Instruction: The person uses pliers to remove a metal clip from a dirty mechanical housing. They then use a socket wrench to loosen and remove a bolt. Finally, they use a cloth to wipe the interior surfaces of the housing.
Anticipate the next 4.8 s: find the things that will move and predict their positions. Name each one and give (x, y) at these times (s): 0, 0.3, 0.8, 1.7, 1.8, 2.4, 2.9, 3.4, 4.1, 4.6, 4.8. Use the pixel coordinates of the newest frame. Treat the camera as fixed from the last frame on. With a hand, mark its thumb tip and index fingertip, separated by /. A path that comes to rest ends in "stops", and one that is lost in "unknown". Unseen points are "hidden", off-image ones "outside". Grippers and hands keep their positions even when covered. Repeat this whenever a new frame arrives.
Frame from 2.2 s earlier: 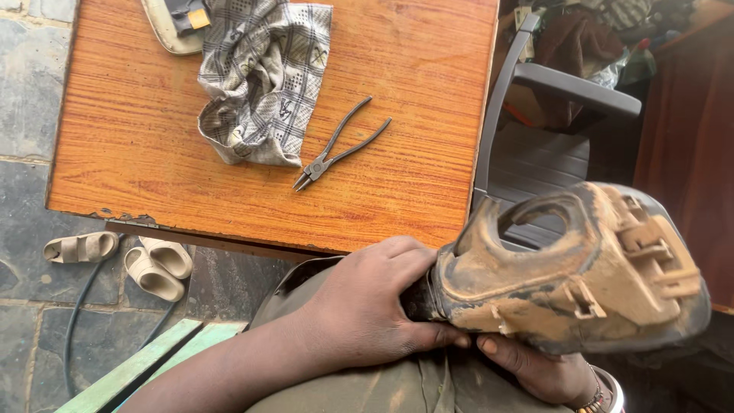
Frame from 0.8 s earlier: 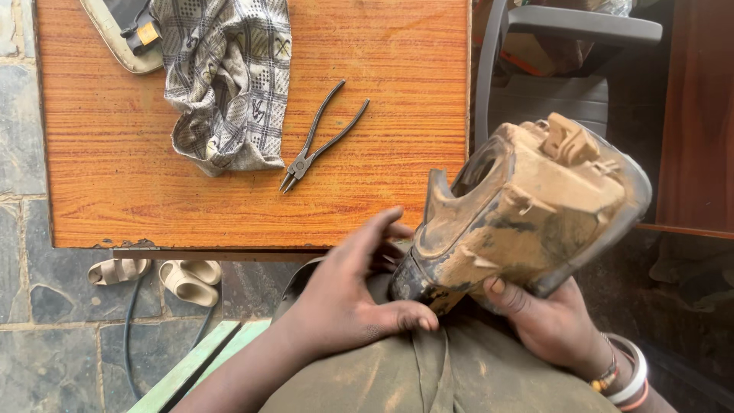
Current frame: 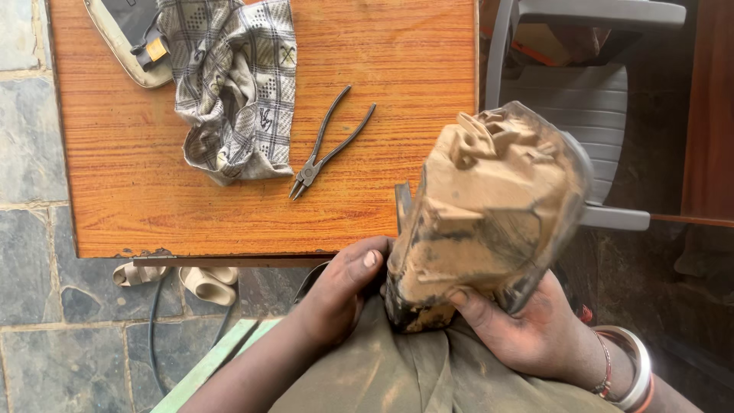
dirty black plastic housing: (487, 212) (569, 266) (556, 274) (508, 189) (485, 190) (292, 191) (319, 201) (356, 195) (325, 188) (246, 165) (255, 157)
metal circlip pliers: (321, 156) (321, 156) (321, 156) (321, 156) (321, 156) (321, 156) (397, 155) (448, 192) (488, 243) (467, 242) (474, 234)
left hand: (378, 260)/(418, 253) (385, 328)/(410, 267) (381, 295)/(408, 285) (435, 312)/(409, 248) (438, 298)/(412, 241) (273, 350)/(322, 236) (304, 325)/(352, 239) (327, 330)/(364, 233) (339, 274)/(330, 224) (335, 234)/(329, 212) (333, 228)/(327, 210)
right hand: (461, 301)/(451, 272) (499, 317)/(494, 284) (500, 307)/(501, 268) (481, 271)/(479, 233) (479, 247)/(477, 212) (392, 173)/(389, 158) (416, 196)/(422, 187) (463, 195)/(456, 185) (492, 223)/(472, 210) (459, 243)/(434, 223) (464, 240)/(442, 228)

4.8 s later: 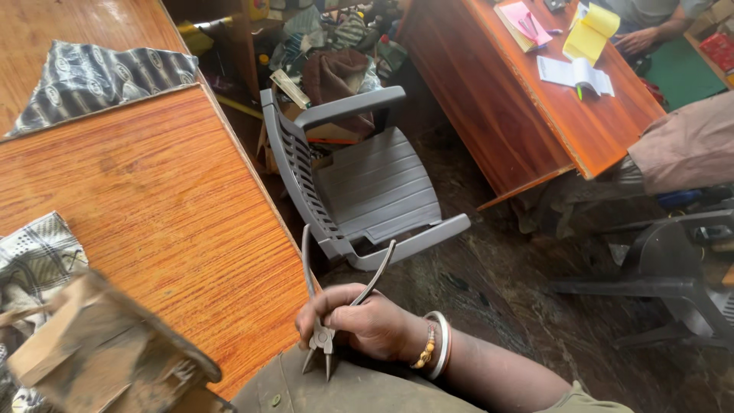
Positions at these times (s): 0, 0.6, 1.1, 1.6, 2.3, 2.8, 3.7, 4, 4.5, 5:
dirty black plastic housing: (109, 353) (168, 356) (162, 357) (162, 348) (55, 399) (175, 351) (269, 286) (262, 273) (200, 266) (200, 266)
metal circlip pliers: (330, 315) (337, 338) (340, 357) (350, 353) (273, 289) (266, 318) (256, 360) stops
small metal socket with bit: hidden hidden hidden hidden hidden outside outside outside (33, 261) outside
left hand: (231, 373)/(221, 357) (243, 402)/(279, 347) (242, 400)/(281, 336) (244, 401)/(273, 334) outside/(154, 392) (252, 411)/(226, 354) outside outside (151, 207)/(136, 193) outside
right hand: (326, 325)/(301, 328) (339, 341)/(331, 309) (311, 388)/(303, 360) (311, 380)/(304, 357) (256, 307)/(259, 281) outside/(236, 355) (313, 331)/(309, 289) (302, 330)/(294, 308) (242, 341)/(276, 325) outside

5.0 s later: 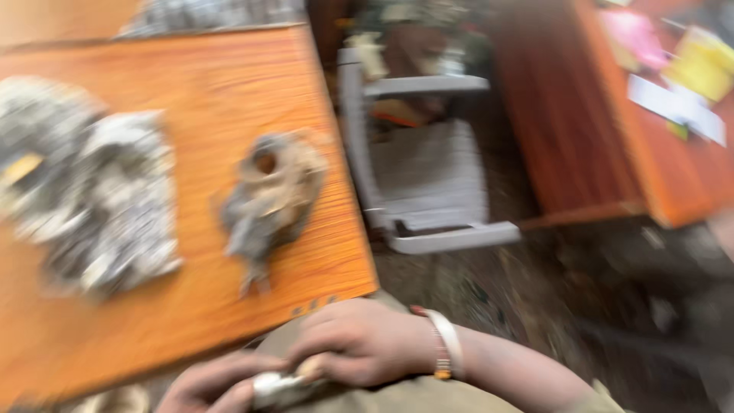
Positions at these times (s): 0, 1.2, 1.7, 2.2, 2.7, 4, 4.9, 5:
dirty black plastic housing: (275, 193) (275, 193) (275, 193) (297, 218) (318, 224) (364, 355) (322, 362) (354, 353)
small ratchet wrench: (266, 390) (191, 277) stops
small metal socket with bit: (292, 384) (335, 309) (310, 292) (271, 267) (332, 287) (347, 333) hidden hidden
left hand: (291, 361)/(307, 347) (343, 319)/(331, 282) (320, 308)/(317, 280) (284, 267)/(283, 255) (336, 288)/(341, 279) (347, 356)/(336, 322) outside/(363, 395) outside/(378, 411)
right hand: (309, 376)/(287, 370) (357, 302)/(352, 293) (360, 237)/(355, 223) (345, 234)/(340, 229) (362, 257)/(378, 202) (454, 246)/(389, 184) (437, 358)/(390, 225) (463, 361)/(407, 248)

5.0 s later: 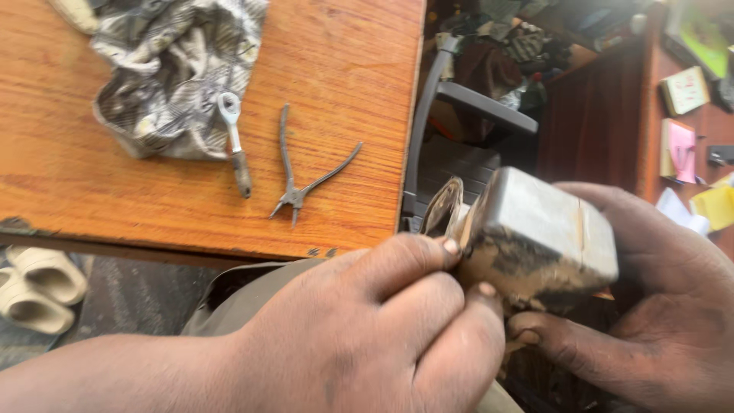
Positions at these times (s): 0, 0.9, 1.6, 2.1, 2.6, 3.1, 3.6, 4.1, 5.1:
dirty black plastic housing: (528, 247) (589, 279) (696, 263) (731, 256) outside (710, 249) outside (732, 235) (683, 246)
left hand: (486, 345)/(465, 327) (522, 324)/(545, 333) (667, 324)/(678, 325) (690, 324)/(705, 317) (674, 307)/(704, 307) (690, 310)/(695, 307) (536, 274)/(552, 259) (580, 255)/(584, 240) (658, 308)/(622, 298)
right hand: (530, 327)/(516, 206) (541, 365)/(538, 267) (631, 344)/(616, 255) (667, 318)/(642, 248) (688, 316)/(657, 254) (658, 321)/(633, 263) (665, 279)/(621, 197) (681, 290)/(626, 220) (632, 310)/(602, 183)

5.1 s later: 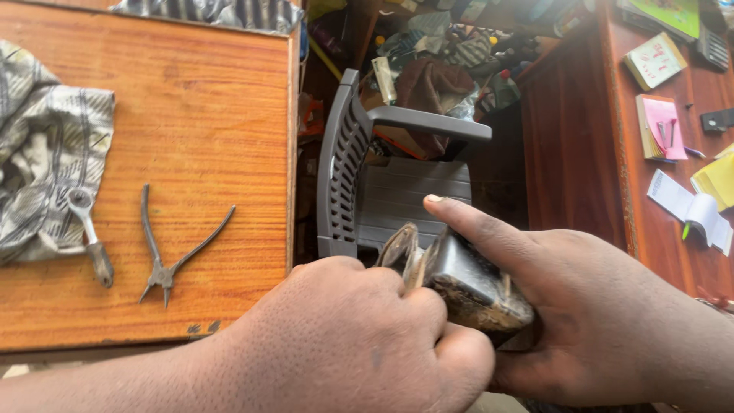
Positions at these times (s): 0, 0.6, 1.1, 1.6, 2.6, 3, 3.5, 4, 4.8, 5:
dirty black plastic housing: (464, 285) (467, 291) (462, 277) (458, 280) (392, 290) (340, 298) (370, 292) (433, 283) (440, 317) (455, 309)
small metal socket with bit: hidden hidden hidden hidden (406, 189) (388, 152) (383, 161) (419, 283) (392, 373) (396, 343)
left hand: (444, 371)/(402, 361) (463, 391)/(429, 373) (454, 380)/(424, 357) (429, 379)/(420, 361) (395, 200)/(384, 197) (389, 154)/(382, 156) (384, 167)/(380, 154) (380, 349)/(387, 302) (390, 355)/(400, 345) (395, 371)/(417, 331)
right hand: (485, 358)/(446, 200) (479, 373)/(429, 217) (468, 366)/(448, 248) (472, 351)/(452, 251) (461, 226)/(422, 212) (442, 216)/(406, 191) (433, 220)/(390, 224) (473, 279)/(442, 258) (530, 264)/(451, 299) (527, 268)/(473, 302)

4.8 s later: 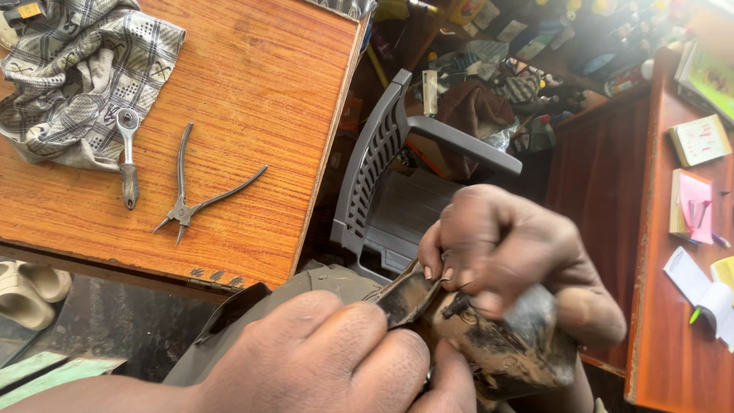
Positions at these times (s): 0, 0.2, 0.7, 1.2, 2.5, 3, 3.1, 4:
dirty black plastic housing: (487, 333) (503, 329) (547, 340) (519, 297) (539, 308) (496, 300) (493, 293) (444, 306)
small metal socket with bit: (429, 374) (439, 346) (456, 366) hidden hidden outside hidden hidden
left hand: (429, 356)/(444, 349) (431, 373)/(465, 340) (471, 391)/(443, 368) outside (454, 403)/(463, 392) (464, 392)/(477, 392) (503, 403)/(523, 407) (448, 401)/(448, 388)
right hand: (600, 306)/(503, 318) (590, 308)/(525, 327) (655, 398)/(567, 255) outside/(640, 398) outside/(658, 378) outside/(604, 324) outside/(607, 328) (548, 404)/(554, 319)

